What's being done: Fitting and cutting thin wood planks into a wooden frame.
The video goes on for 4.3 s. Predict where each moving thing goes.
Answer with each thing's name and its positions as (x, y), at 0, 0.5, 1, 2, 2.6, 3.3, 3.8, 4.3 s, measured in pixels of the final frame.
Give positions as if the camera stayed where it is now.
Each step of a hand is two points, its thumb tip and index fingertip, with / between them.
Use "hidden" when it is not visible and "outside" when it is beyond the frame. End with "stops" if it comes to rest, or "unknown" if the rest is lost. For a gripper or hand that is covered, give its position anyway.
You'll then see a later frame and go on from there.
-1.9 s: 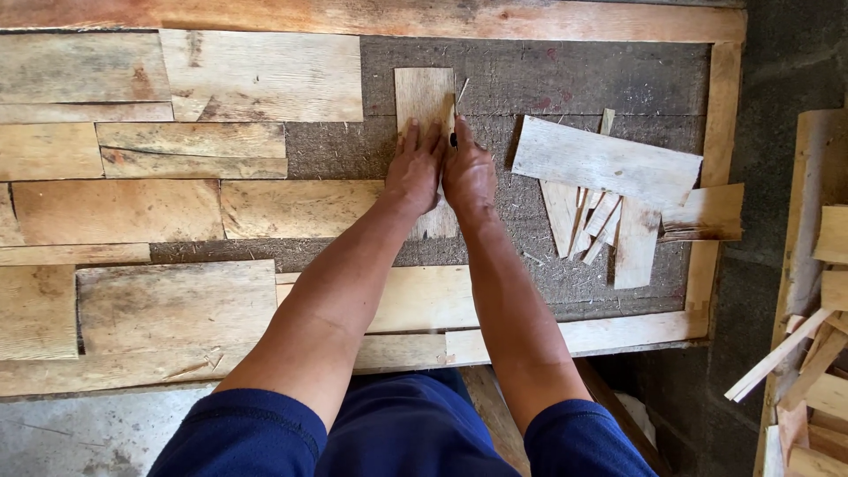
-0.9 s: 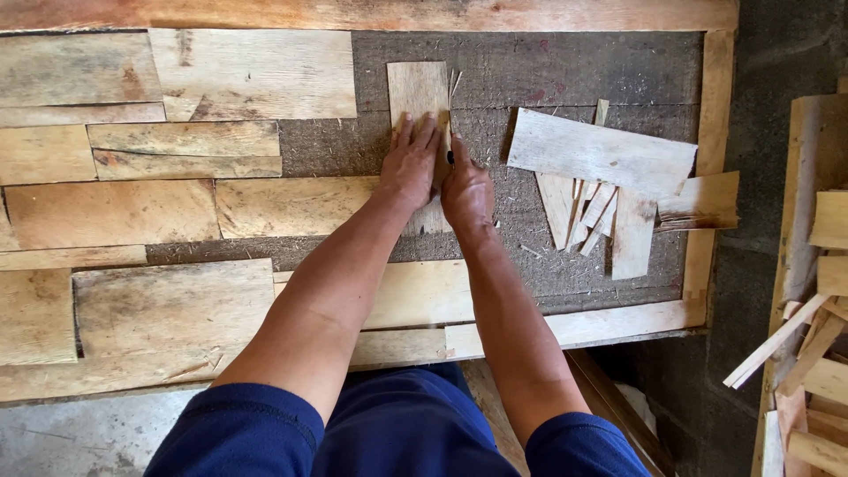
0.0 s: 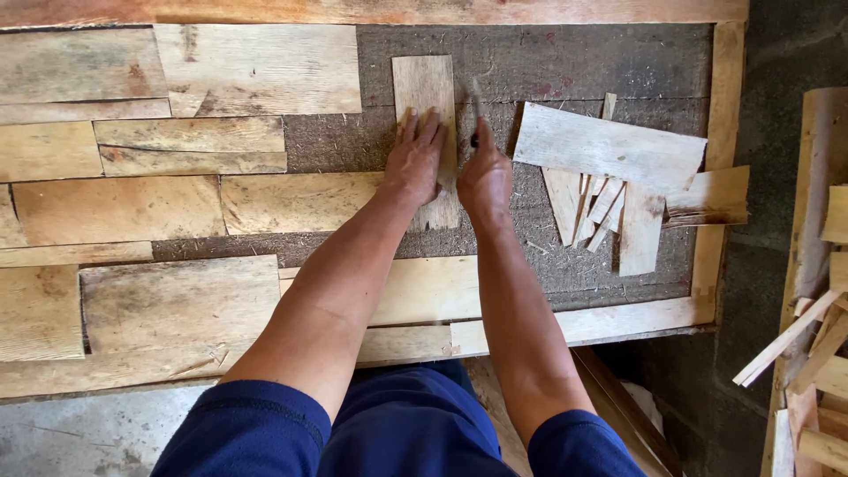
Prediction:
red utility knife: (476, 136) (455, 143) (462, 155) (462, 165) (476, 162) (473, 164) (464, 186) (524, 204)
left hand: (425, 179)/(443, 120) (427, 168)/(443, 118) (435, 186)/(448, 116) (420, 159)/(448, 117) (428, 172)/(451, 115) (430, 183)/(451, 116) (424, 174)/(453, 116) (439, 182)/(451, 116)
right hand: (479, 150)/(481, 116) (454, 152)/(462, 130) (475, 168)/(466, 136) (468, 177)/(470, 146) (484, 175)/(485, 144) (479, 177)/(483, 146) (475, 205)/(472, 168) (524, 239)/(537, 195)

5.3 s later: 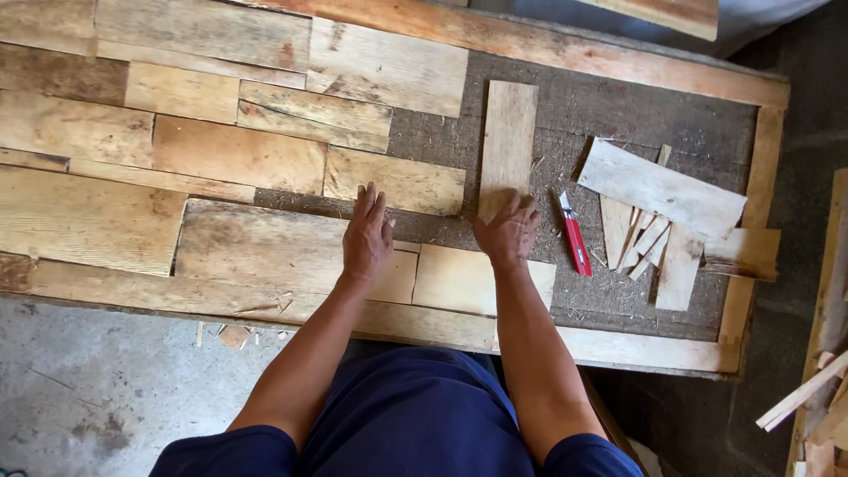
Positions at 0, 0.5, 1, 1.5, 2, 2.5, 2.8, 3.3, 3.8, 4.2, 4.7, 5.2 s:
thin pale wood plank: (507, 152) (452, 165) (444, 165) (447, 148) stops
left hand: (392, 222)/(382, 193) (390, 158)/(384, 142) (386, 158)/(386, 156) (366, 154)/(371, 152) (372, 168)/(378, 155) (375, 163)/(384, 154) (370, 171)/(384, 153) (369, 175)/(385, 151) (372, 171)/(387, 152) (372, 168)/(386, 152) (368, 164)/(384, 154) (323, 154)/(330, 138)
right hand: (480, 222)/(519, 186) (488, 244)/(510, 178) (484, 216)/(481, 149) (485, 185)/(487, 130) (483, 184)/(479, 132) (480, 187)/(479, 132) (481, 187)/(481, 131) (481, 188)/(481, 131) (480, 185)/(481, 132) (481, 184)/(482, 132) (479, 179)/(487, 129) (474, 207)/(477, 202)

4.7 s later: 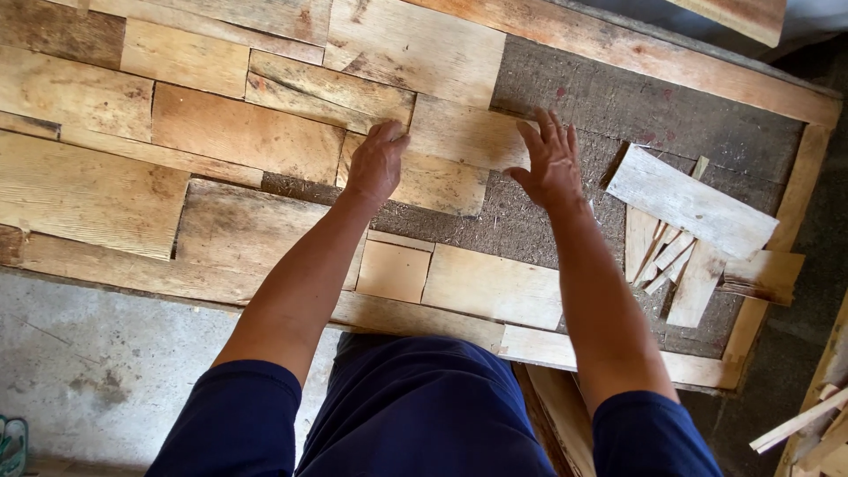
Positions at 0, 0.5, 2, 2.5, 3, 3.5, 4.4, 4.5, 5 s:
thin pale wood plank: (480, 138) (480, 138) (480, 138) (485, 137) (486, 138) (538, 130) (560, 182) (560, 179) (570, 179)
red utility knife: hidden (594, 251) (594, 251) (594, 251) (594, 251) (594, 251) (600, 249) (600, 250) (613, 213)
left hand: (389, 149)/(406, 139) (344, 135)/(353, 119) (346, 172)/(353, 152) (373, 197)/(377, 172) (428, 246)/(421, 205) (442, 242)/(438, 207) (508, 238)/(507, 228) (507, 240)/(506, 229) (548, 244)/(554, 209)
right hand: (506, 176)/(521, 123) (496, 204)/(500, 199) (489, 209)/(492, 205) (517, 184)/(539, 133) (525, 185)/(530, 116) (531, 220)/(549, 172) (591, 264)/(608, 257) (590, 262)/(604, 258) (603, 225)/(603, 218)

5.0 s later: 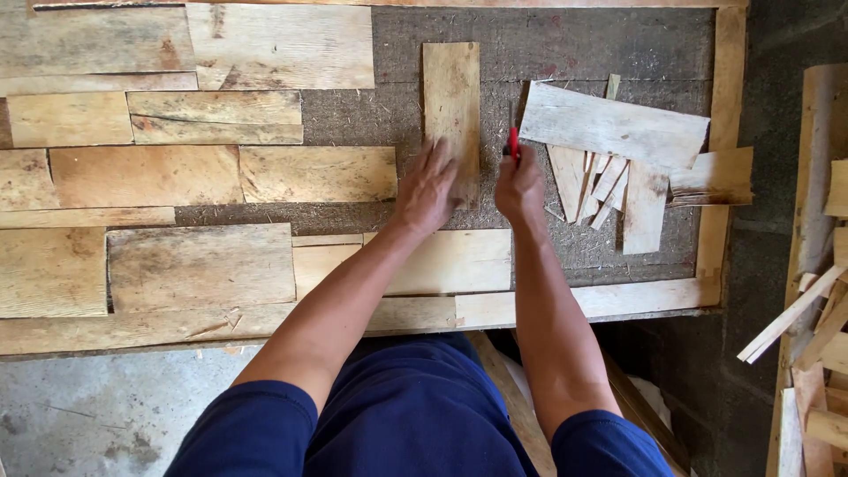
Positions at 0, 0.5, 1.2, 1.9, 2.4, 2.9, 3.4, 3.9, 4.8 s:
red utility knife: (513, 144) (476, 91) (470, 91) (472, 90) (473, 96) (473, 106) (476, 118) (476, 131) (475, 155)
left hand: (460, 195)/(454, 159) (448, 204)/(463, 153) (450, 208)/(460, 155) (451, 209)/(461, 158) (451, 210)/(459, 158) (450, 207)/(459, 155) (446, 202)/(461, 154) (450, 205)/(463, 153) (447, 188)/(462, 153)
right hand: (513, 159)/(513, 151) (485, 98)/(466, 59) (468, 127)/(488, 71) (489, 120)/(485, 69) (495, 123)/(485, 77) (485, 135)/(481, 89) (485, 140)/(483, 98) (480, 149)/(483, 109) (482, 172)/(485, 138)

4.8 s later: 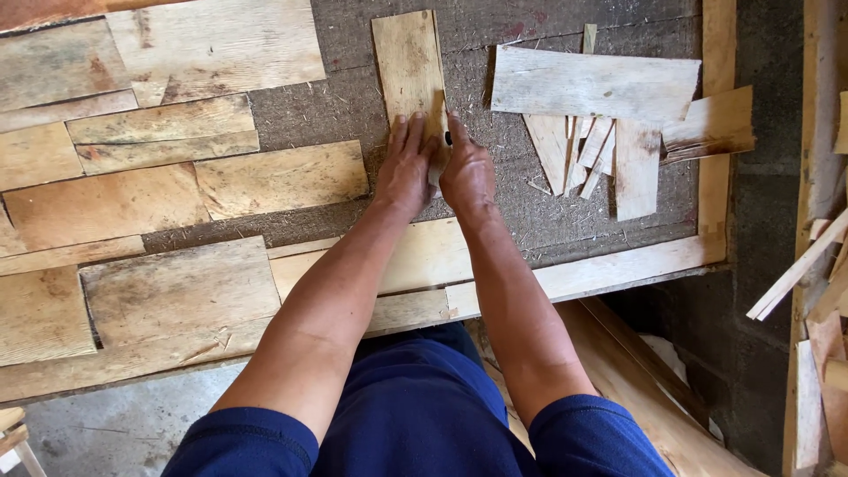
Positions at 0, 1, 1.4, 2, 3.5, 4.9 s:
red utility knife: (448, 135) (458, 162) (459, 169) (461, 196) (464, 221) (519, 186)
long thin wood sliver: hidden hidden hidden hidden (447, 95) (443, 41)
left hand: (426, 172)/(437, 132) (413, 180)/(439, 124) (412, 180)/(438, 127) (415, 176)/(439, 124) (444, 181)/(432, 119) (452, 110)/(440, 112)
right hand: (459, 151)/(458, 113) (473, 184)/(463, 139) (475, 187)/(462, 147) (472, 206)/(465, 171) (472, 243)/(468, 204) (510, 207)/(540, 173)

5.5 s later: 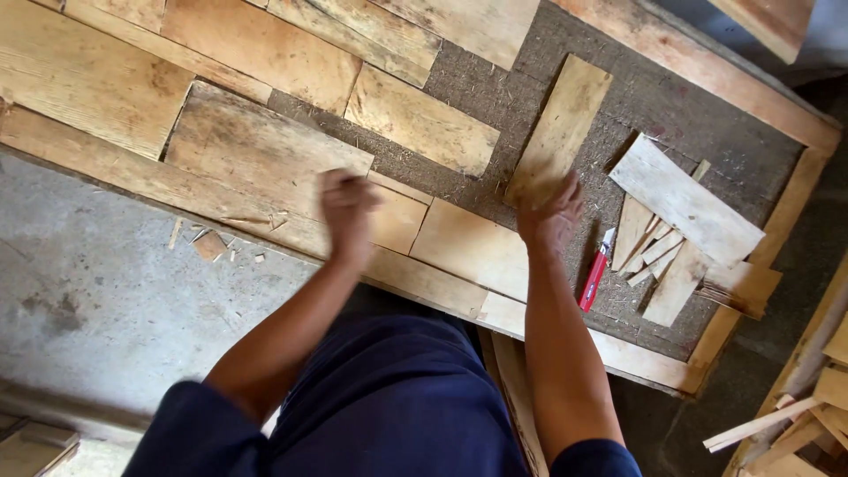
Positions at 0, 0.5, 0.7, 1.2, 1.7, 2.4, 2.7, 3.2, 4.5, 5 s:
thin pale wood plank: (559, 133) (557, 130) (559, 133) (575, 147) (488, 143) (493, 121) (506, 119) stops
long thin wood sliver: (357, 224) (167, 301) (186, 283) hidden hidden hidden hidden hidden hidden hidden
left hand: (367, 182)/(354, 174) (190, 291)/(179, 297) (198, 283)/(198, 291) (216, 165)/(198, 158) (426, 101)/(431, 103) (415, 98)/(411, 91) (421, 90)/(425, 95) (429, 88)/(433, 90) stops
right hand: (520, 187)/(578, 169) (508, 183)/(568, 162) (518, 186)/(580, 170) (506, 196)/(563, 173) (514, 216)/(546, 163) (560, 159)/(568, 153) (568, 157)/(578, 155) stops

